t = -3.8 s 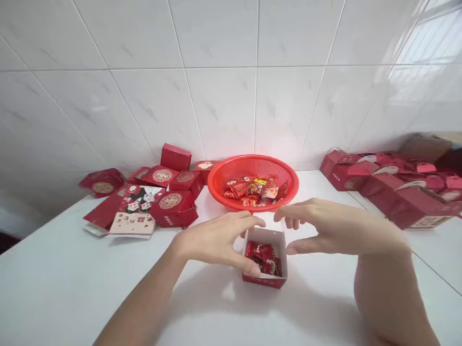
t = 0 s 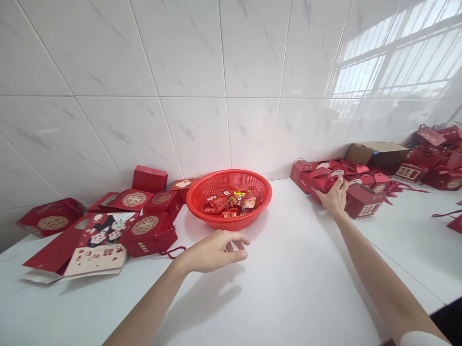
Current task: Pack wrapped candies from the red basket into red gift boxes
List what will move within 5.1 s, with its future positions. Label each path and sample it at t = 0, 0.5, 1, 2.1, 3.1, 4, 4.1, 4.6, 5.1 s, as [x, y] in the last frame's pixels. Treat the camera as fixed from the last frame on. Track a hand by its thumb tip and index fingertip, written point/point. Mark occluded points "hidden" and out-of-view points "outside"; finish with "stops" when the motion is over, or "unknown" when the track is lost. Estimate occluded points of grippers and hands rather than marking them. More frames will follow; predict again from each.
red gift box with cord handle: [149, 234] [149, 234] [149, 234] [155, 250] [221, 287] [216, 278] [216, 279] [223, 275] [230, 263]
left hand: [250, 255]/[249, 249] [248, 259]/[251, 251] [187, 216]/[192, 210] [159, 261]/[179, 257] [221, 246]/[229, 251] [213, 272]/[223, 246] [215, 277]/[223, 248] [211, 302]/[216, 237] [225, 272]/[220, 228]

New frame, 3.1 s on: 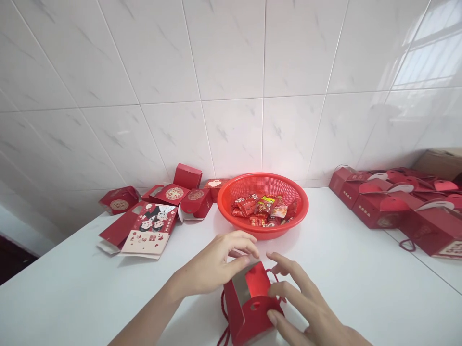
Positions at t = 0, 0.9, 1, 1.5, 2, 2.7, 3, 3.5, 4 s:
red gift box with cord handle: [251, 303] [245, 290] [245, 291] [252, 288] [259, 274] [262, 268] stops
pale orange candy packet: hidden hidden hidden [279, 210] [279, 210] [279, 210] [281, 210] [264, 192] [265, 177]
left hand: [253, 257]/[261, 264] [243, 283]/[252, 255] [245, 290]/[253, 257] [240, 316]/[245, 242] [255, 286]/[249, 234] [269, 212]/[275, 208] [278, 228]/[289, 207] [259, 201]/[261, 198] [274, 187]/[267, 188]
right hand: [277, 306]/[269, 299] [253, 298]/[258, 326] [254, 305]/[257, 334] [266, 314]/[278, 291] [284, 306]/[280, 267] [284, 178]/[282, 179] [284, 182]/[283, 179] [282, 185]/[281, 182] [269, 190]/[273, 187]

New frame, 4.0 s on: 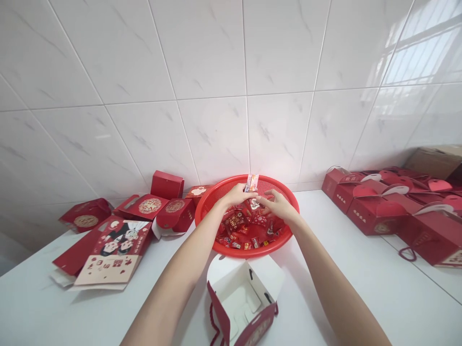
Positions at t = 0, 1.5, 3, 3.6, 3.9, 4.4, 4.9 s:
pale orange candy packet: [252, 184] [247, 183] [256, 196] [256, 189] [261, 200] [258, 188] [259, 189]
bunch of red wrapped candies: hidden [260, 194] [270, 192] stops
left hand: [261, 196]/[255, 196] [260, 194]/[255, 190] [255, 209]/[265, 191] [260, 199]/[261, 186] [265, 198]/[259, 199] [260, 189]/[254, 187] [260, 187]/[255, 188]
right hand: [255, 200]/[261, 195] [257, 198]/[259, 199] [265, 192]/[269, 191] [265, 192]/[271, 190] stops

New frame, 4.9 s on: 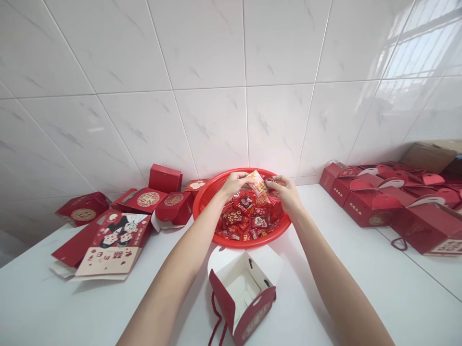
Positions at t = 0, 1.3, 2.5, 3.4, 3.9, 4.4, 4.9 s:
left hand: [259, 180]/[254, 181] [256, 219]/[256, 214] [261, 189]/[256, 188] [265, 182]/[265, 179] [251, 221]/[250, 220] [237, 211]/[242, 207] [242, 220]/[246, 216]

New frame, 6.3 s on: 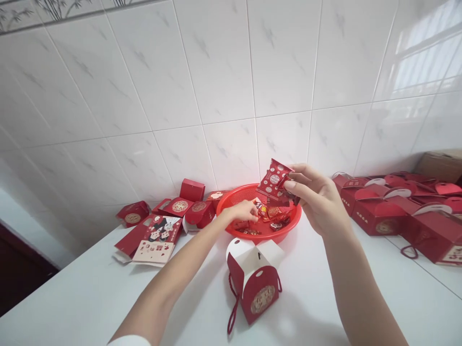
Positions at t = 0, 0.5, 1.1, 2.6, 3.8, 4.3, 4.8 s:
red gift box with cord handle: [254, 280] [255, 285] [255, 287] [253, 304] [388, 231] [403, 238] [403, 238]
bunch of red wrapped candies: [276, 183] [261, 206] [249, 288] hidden hidden hidden hidden
left hand: [254, 227]/[254, 226] [241, 257]/[244, 246] [230, 280]/[237, 251] [240, 303]/[254, 280] [234, 300]/[245, 266] [203, 277]/[213, 262] [166, 238]/[174, 236]
right hand: [284, 183]/[282, 174] [268, 207]/[258, 201] [246, 234]/[234, 240] [266, 295]/[265, 266] [376, 239]/[408, 217] unknown

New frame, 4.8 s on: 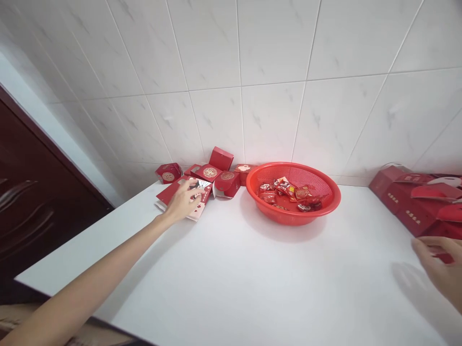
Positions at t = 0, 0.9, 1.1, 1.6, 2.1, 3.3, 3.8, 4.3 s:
red gift box with rounded flaps: [227, 184] [229, 191] [237, 213] [279, 265] [289, 260] stops
left hand: [200, 195]/[205, 194] [220, 175]/[224, 173] [226, 194]/[238, 190] [260, 231]/[290, 230] [291, 203]/[297, 203] [312, 211]/[311, 206] [292, 181]/[300, 175] [304, 216]/[315, 205]
right hand: [402, 238]/[405, 243] [348, 245]/[343, 248] [332, 243]/[324, 238] [267, 262]/[275, 266] [320, 198]/[315, 209] [312, 173]/[311, 174] stops

